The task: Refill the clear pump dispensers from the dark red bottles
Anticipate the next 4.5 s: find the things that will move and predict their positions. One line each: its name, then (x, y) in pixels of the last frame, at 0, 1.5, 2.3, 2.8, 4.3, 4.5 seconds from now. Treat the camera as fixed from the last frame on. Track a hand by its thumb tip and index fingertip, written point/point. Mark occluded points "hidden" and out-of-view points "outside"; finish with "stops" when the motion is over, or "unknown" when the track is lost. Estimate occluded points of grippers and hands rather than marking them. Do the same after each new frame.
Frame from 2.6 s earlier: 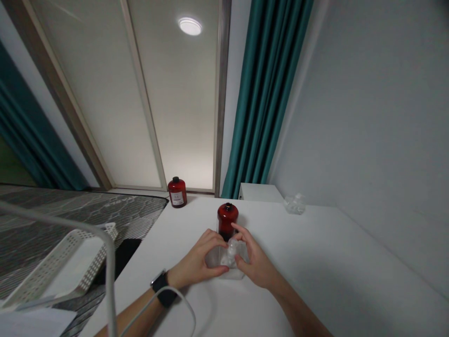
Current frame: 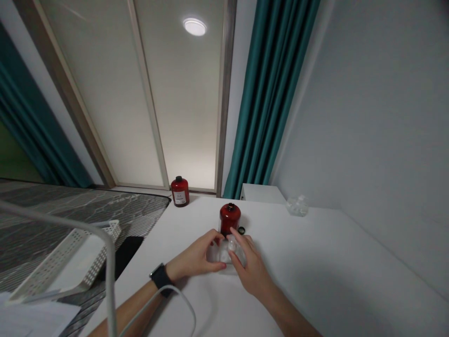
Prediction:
clear pump dispenser: (227, 256) (266, 225) (271, 224) stops
dark red bottle: (230, 219) (230, 219) (230, 219) (230, 219) (229, 245) (229, 247)
black bottle cap: (241, 230) (241, 230) (241, 230) (244, 233) (238, 218) (242, 215)
left hand: (224, 266)/(225, 243) (222, 248)/(227, 246) (218, 242)/(223, 241) (224, 228)/(219, 206) (231, 257)/(227, 222) (223, 248)/(224, 222)
right hand: (231, 252)/(229, 229) (268, 217)/(277, 202) (244, 235)/(239, 220) (242, 234)/(238, 220) (241, 215)/(241, 218) (244, 213)/(242, 214)

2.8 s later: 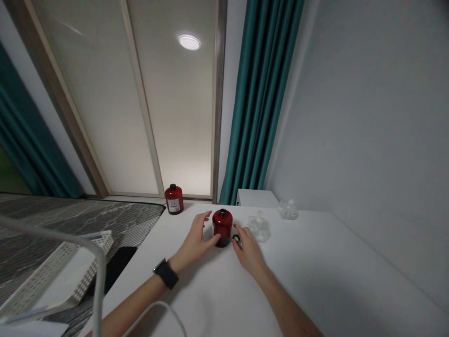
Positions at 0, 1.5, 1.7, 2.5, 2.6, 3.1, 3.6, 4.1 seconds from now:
dark red bottle: (222, 227) (221, 250) stops
black bottle cap: (236, 238) (229, 223) (232, 220) (221, 233) stops
left hand: (217, 234)/(212, 213) (223, 262)/(220, 228) (216, 253)/(216, 228) (214, 253)/(219, 240) (214, 252)/(220, 240) (214, 252)/(220, 238) stops
right hand: (235, 239)/(232, 226) (233, 220)/(233, 223) (235, 218)/(234, 219) (228, 239)/(224, 233) (228, 239)/(224, 233) (227, 238)/(221, 233) (226, 239)/(226, 230) (226, 239)/(229, 222)

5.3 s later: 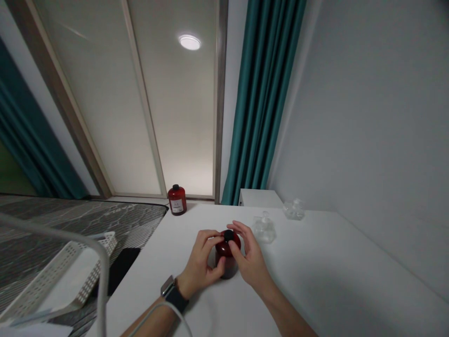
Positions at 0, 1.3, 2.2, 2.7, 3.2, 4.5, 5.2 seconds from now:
dark red bottle: (228, 254) (228, 253) (228, 253) (228, 255) (228, 256) (226, 246) (215, 238)
black bottle cap: (228, 235) (229, 236) (228, 236) (229, 236) (229, 236) (228, 229) (215, 222)
left hand: (220, 254)/(225, 240) (220, 255)/(226, 240) (221, 255)/(226, 241) (220, 257)/(228, 242) (219, 247)/(226, 238) (225, 260)/(222, 225) (214, 248)/(210, 219)
right hand: (232, 241)/(232, 224) (231, 241)/(231, 224) (232, 238)/(231, 223) (231, 239)/(233, 226) (234, 239)/(233, 224) (238, 233)/(236, 227) (235, 238)/(228, 233)

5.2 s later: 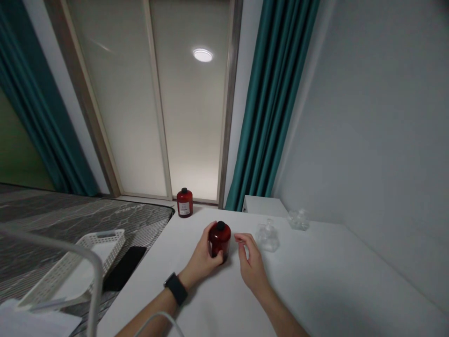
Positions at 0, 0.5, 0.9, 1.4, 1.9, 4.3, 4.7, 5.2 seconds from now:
clear pump dispenser: (267, 238) (267, 238) (267, 238) (267, 238) (269, 235) (247, 217) stops
dark red bottle: (220, 242) (215, 225) (212, 215) (212, 215) (212, 215) hidden (226, 209) (226, 209)
black bottle cap: (220, 226) (216, 211) (212, 202) (212, 201) (212, 201) hidden (227, 196) (227, 196)
left hand: (219, 252)/(216, 222) (216, 231)/(214, 209) (213, 219)/(210, 200) (231, 240)/(238, 230) (263, 244)/(261, 222) unknown
right hand: (240, 242)/(233, 238) (240, 246)/(233, 237) (240, 248)/(233, 237) (247, 237)/(243, 232) (281, 240)/(275, 237) (249, 220)/(253, 212) (242, 229)/(238, 222) (243, 234)/(238, 227)

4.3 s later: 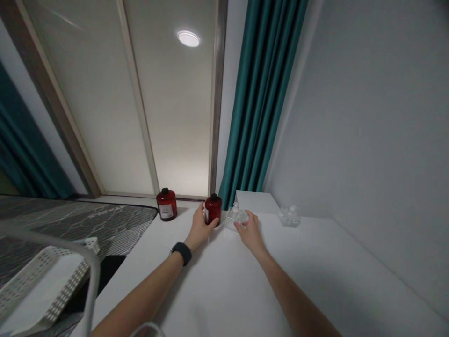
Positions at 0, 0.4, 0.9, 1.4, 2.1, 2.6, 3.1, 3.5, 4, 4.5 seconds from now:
dark red bottle: (167, 205) (167, 205) (169, 208) (201, 242) (213, 260) (214, 265) (215, 265) (218, 265) (220, 268) (223, 268)
black bottle cap: (165, 191) (165, 191) (167, 193) (205, 230) (221, 257) (218, 243) (220, 246) (221, 248) (223, 250) (225, 254)
right hand: (238, 221)/(243, 212) (230, 232)/(227, 225) (231, 238)/(226, 231) (234, 237)/(228, 232) (222, 259)/(216, 254) (235, 260)/(221, 246) (233, 269)/(218, 258) (229, 257)/(228, 240) (237, 257)/(234, 241) (224, 258)/(221, 248)

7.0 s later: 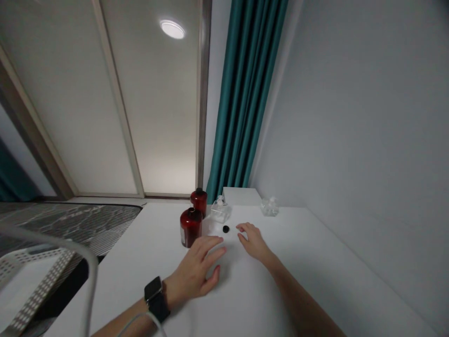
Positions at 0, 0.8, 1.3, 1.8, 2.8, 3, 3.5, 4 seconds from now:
clear pump dispenser: (269, 207) (272, 205) (271, 208) (239, 252) (199, 256) (199, 259) (200, 262) (205, 260)
left hand: (213, 264)/(228, 249) (273, 212)/(268, 196) (273, 213)/(265, 198) (237, 268)/(234, 234) (204, 272)/(200, 240) (206, 276)/(203, 243) stops
right hand: (241, 234)/(236, 229) (271, 233)/(265, 226) (270, 231)/(266, 226) (263, 233)/(257, 228) (214, 245)/(206, 239) (201, 251)/(203, 249) (202, 253)/(201, 255) (218, 249)/(212, 227)

